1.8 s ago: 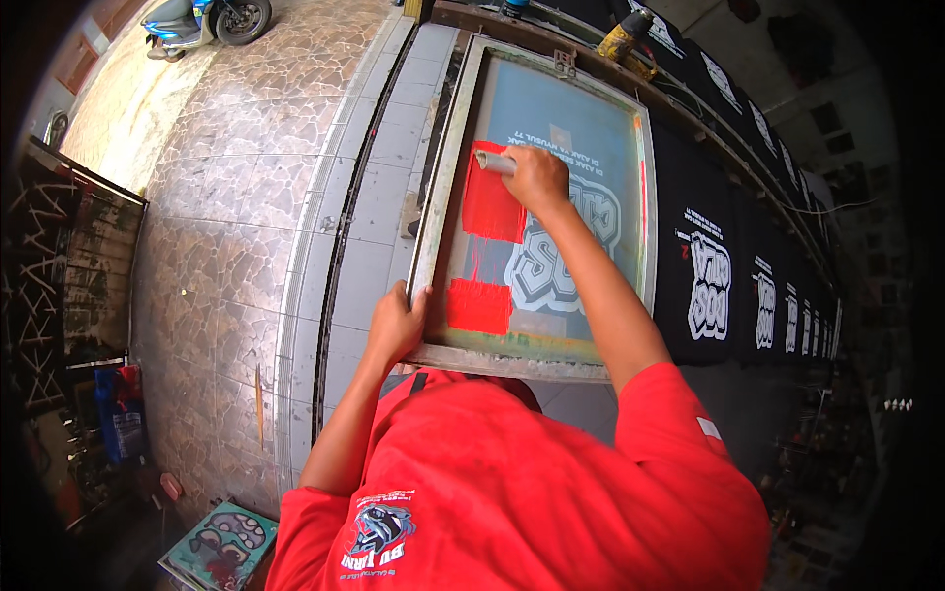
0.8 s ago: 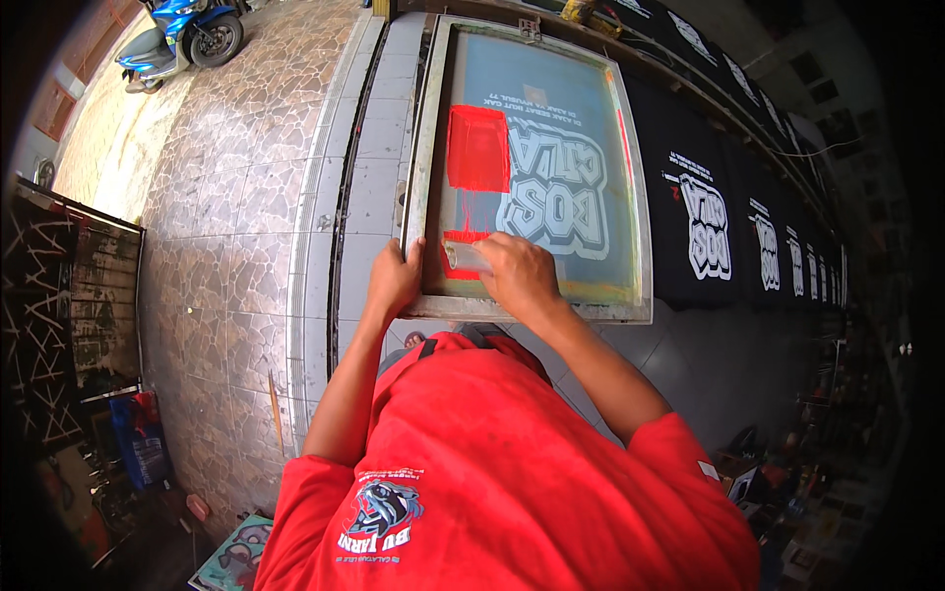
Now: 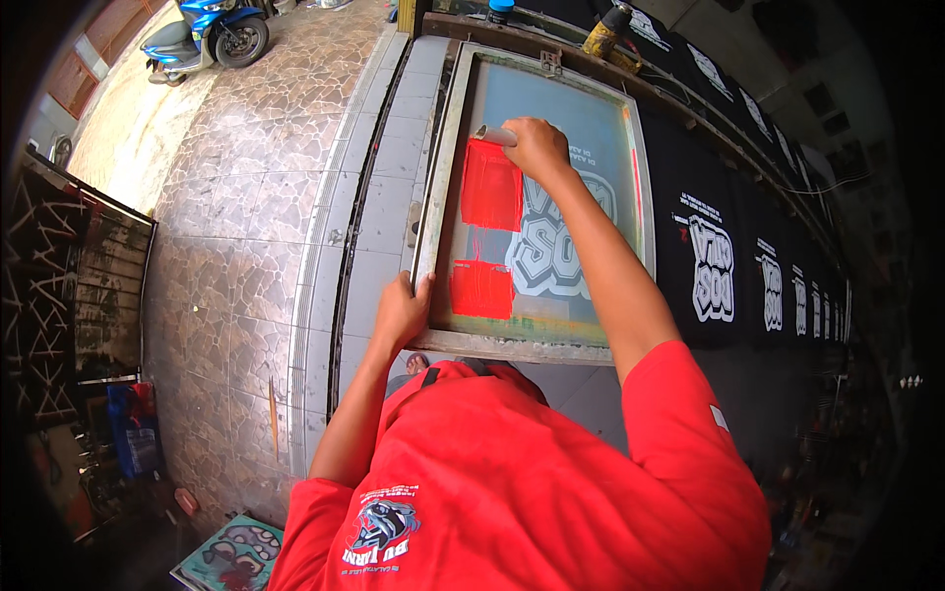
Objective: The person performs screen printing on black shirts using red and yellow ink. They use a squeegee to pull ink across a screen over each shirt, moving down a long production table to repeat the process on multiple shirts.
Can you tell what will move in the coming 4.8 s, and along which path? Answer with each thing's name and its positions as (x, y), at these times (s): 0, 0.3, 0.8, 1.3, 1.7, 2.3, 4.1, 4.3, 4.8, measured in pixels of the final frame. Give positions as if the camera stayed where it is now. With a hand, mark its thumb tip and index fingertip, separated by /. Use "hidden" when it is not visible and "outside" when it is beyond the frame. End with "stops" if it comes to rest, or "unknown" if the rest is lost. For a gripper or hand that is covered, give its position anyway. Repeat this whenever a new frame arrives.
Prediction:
printing screen with red ink: (540, 199) (540, 199) (540, 199) (540, 199) (540, 199) (543, 199) (786, 463) (786, 467) (813, 435)
metal squeegee with red ink: (498, 136) (481, 203) (490, 167) (493, 130) (484, 237) (471, 314) (742, 438) (752, 437) (794, 417)
left hand: (430, 273)/(411, 290) (427, 280)/(410, 298) (428, 277)/(410, 297) (429, 281)/(410, 298) (427, 273)/(411, 290) (422, 266)/(408, 284) (789, 414)/(780, 407) (792, 420)/(784, 411) (813, 400)/(807, 395)
right hand: (510, 148)/(507, 135) (499, 212)/(493, 204) (507, 180)/(503, 170) (506, 140)/(507, 131) (501, 249)/(505, 238) (644, 318)/(660, 320) (693, 545)/(698, 547) (709, 533)/(702, 537) (775, 495)/(765, 495)

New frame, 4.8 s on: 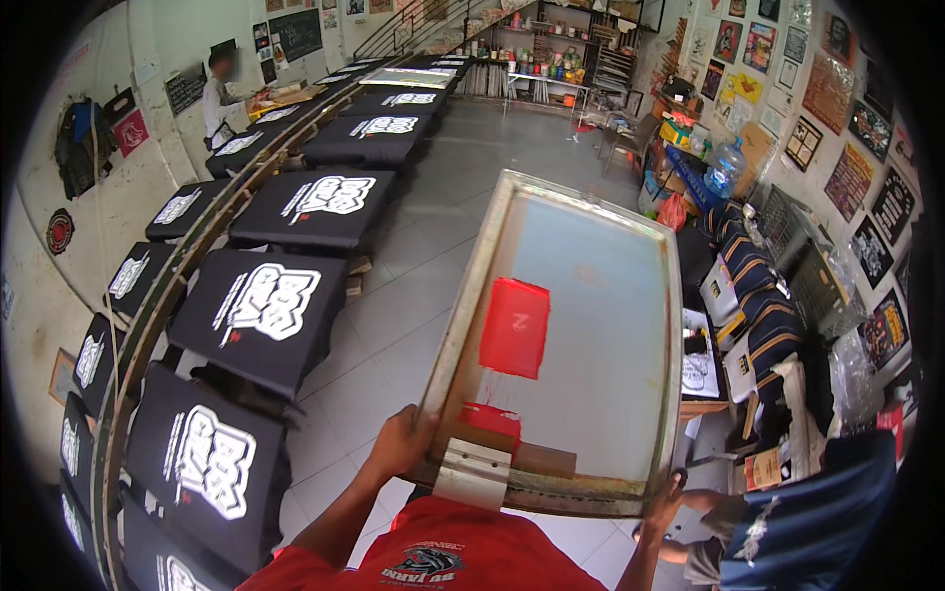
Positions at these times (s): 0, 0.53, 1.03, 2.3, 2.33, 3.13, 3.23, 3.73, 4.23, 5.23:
printing screen with red ink: (569, 340) (588, 174) (556, 109) (507, 54) (507, 54) (464, 49) (461, 48) (456, 40) (448, 39) (426, 39)
metal squeegee with red ink: (474, 470) (532, 261) (533, 162) (499, 74) (497, 72) (475, 52) (473, 51) (467, 42) (462, 41) (448, 39)
left hand: (434, 414)/(421, 422) (510, 203)/(502, 217) (509, 128)/(505, 143) (482, 66)/(482, 72) (480, 66)/(480, 71) (456, 53)/(452, 59) (453, 53)/(450, 60) (451, 44)/(448, 48) stops
right hand: (678, 476)/(663, 489) (675, 303)/(674, 324) (636, 172)/(632, 190) (550, 73)/(549, 79) (548, 72)/(547, 78) (496, 50)/(496, 55) (491, 48)/(491, 53) (479, 36)/(480, 41) (468, 37)/(469, 42) (438, 40)/(439, 43)

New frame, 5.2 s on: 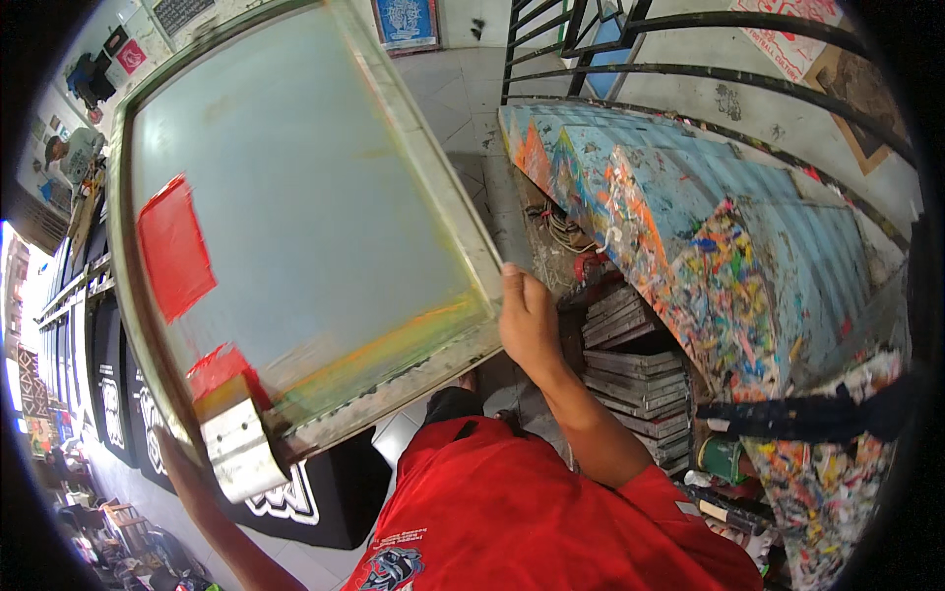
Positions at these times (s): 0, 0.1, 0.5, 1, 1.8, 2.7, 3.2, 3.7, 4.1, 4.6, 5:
printing screen with red ink: (288, 222) (278, 211) (314, 102) (391, 33) outside (278, 77) (310, 95) (303, 111) (305, 114) stops
metal squeegee with red ink: (239, 443) (241, 427) (266, 251) (424, 126) (407, 30) (356, 33) (360, 44) (359, 57) (357, 59) (358, 63) (346, 48)
left hand: (168, 431)/(165, 419) (167, 420)/(163, 413) (173, 282)/(195, 277) (344, 100)/(352, 111) (353, 12)/(355, 25) (362, 25)/(366, 34) (379, 31)/(384, 38) (379, 46)/(386, 54) (380, 51)/(387, 60) (381, 59)/(389, 65) (371, 57)/(380, 65)
right hand: (509, 265)/(504, 289) (492, 221)/(489, 247) (499, 63)/(497, 92) (549, 30)/(550, 46) outside (266, 38)/(276, 40) (255, 72)/(264, 75) (251, 80)/(260, 84) (251, 83)/(260, 85) (258, 81)/(257, 90) (346, 34)/(344, 35)

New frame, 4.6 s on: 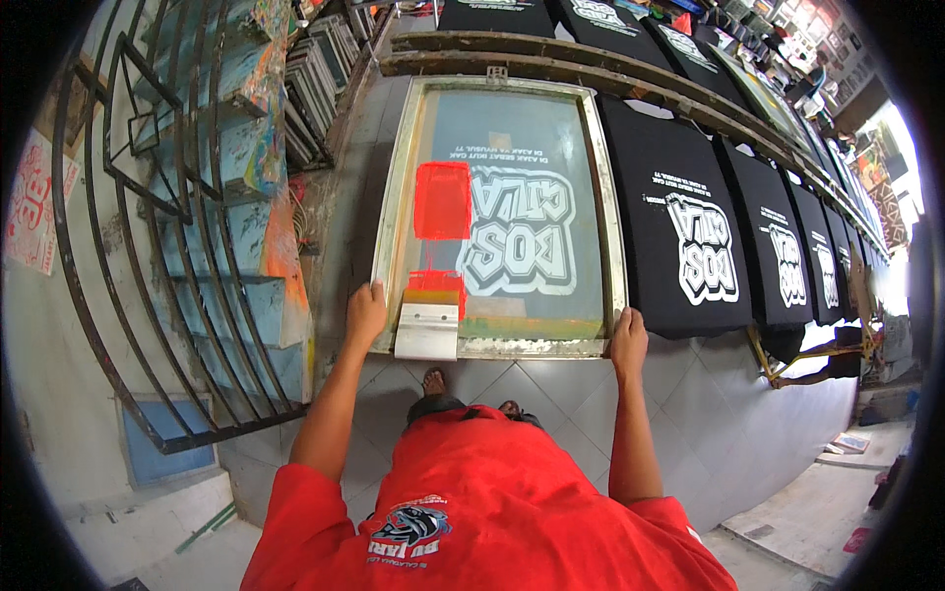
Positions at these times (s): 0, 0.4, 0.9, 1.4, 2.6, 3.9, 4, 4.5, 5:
printing screen with red ink: (499, 210) (509, 209) (509, 209) (509, 209) (509, 209) (509, 209) (509, 209) (526, 217) (687, 213)
metal squeegee with red ink: (428, 327) (437, 325) (445, 265) (451, 201) (449, 242) (442, 326) (442, 326) (454, 344) (660, 318)
left hand: (377, 280)/(375, 294) (390, 279)/(387, 292) (395, 276)/(393, 291) (395, 281)/(392, 295) (393, 287)/(388, 295) (392, 278)/(390, 293) (392, 277)/(391, 291) (393, 292)/(396, 302) (622, 271)/(606, 283)
right hand: (629, 310)/(630, 313) (437, 372)/(429, 331) (457, 274)/(454, 264) (459, 211)/(454, 195) (463, 242)/(455, 235) (448, 348)/(474, 312) (557, 318)/(599, 307) (671, 327)/(660, 340) (770, 322)/(760, 329)

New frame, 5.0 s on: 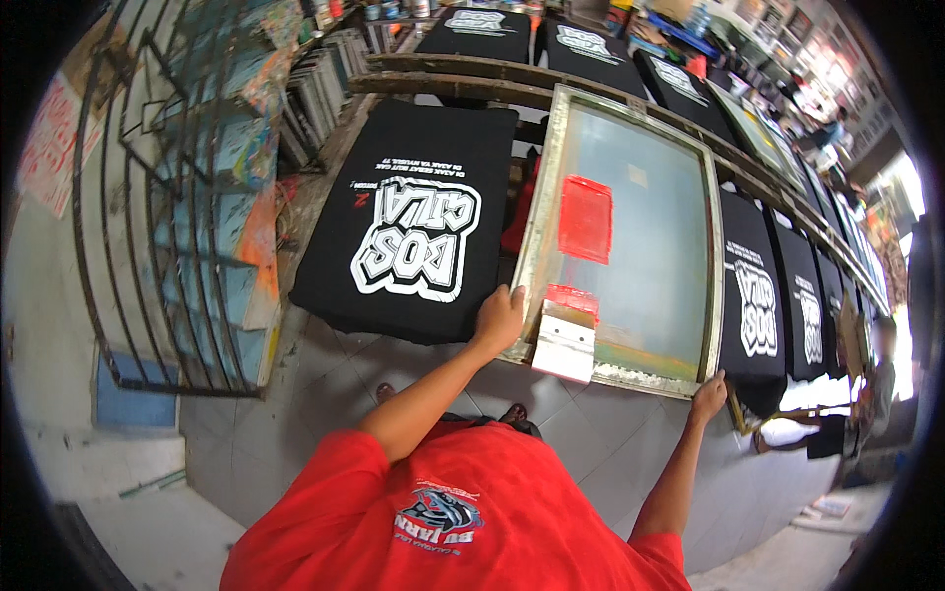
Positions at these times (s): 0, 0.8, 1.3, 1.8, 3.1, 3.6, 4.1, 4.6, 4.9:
printing screen with red ink: (628, 239) (631, 230) (645, 222) stops
metal squeegee with red ink: (565, 344) (578, 328) (595, 329) stops
left hand: (522, 288)/(510, 300) (536, 278)/(520, 291) (520, 347)/(501, 335) (200, 393)/(217, 390) (176, 70)/(182, 66) (239, 5)/(245, 5) outside outside outside
right hand: (722, 370)/(711, 377) (719, 344)/(705, 354) (719, 385)/(715, 381) (462, 412)/(470, 409) (344, 223)/(350, 236) (352, 156)/(355, 169) (378, 113)/(378, 124) (412, 52)/(414, 60) outside

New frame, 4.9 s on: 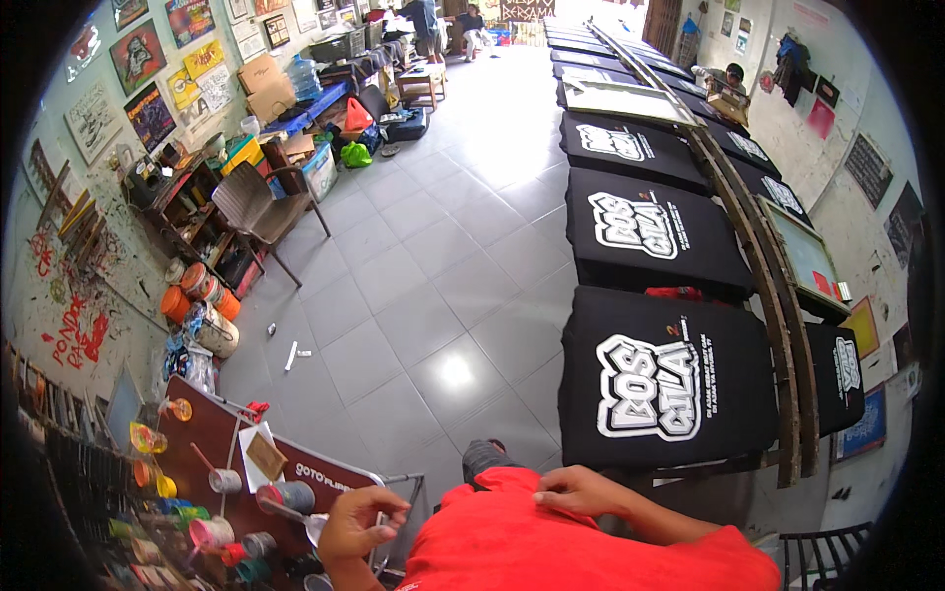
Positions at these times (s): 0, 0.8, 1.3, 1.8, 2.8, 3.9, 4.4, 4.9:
left hand: (393, 532)/(402, 503) (369, 308)/(372, 314) (349, 304)/(342, 313) (413, 159)/(410, 164) (433, 119)/(430, 122) (538, 86)/(539, 91) (575, 90)/(574, 96) (581, 93)/(583, 98)
right hand: (535, 502)/(535, 499) (443, 260)/(454, 278) (445, 178)/(448, 196) (532, 131)/(524, 142) (553, 71)/(569, 73) (613, 63)/(624, 63) (597, 126)/(600, 138) (603, 124)/(603, 139)

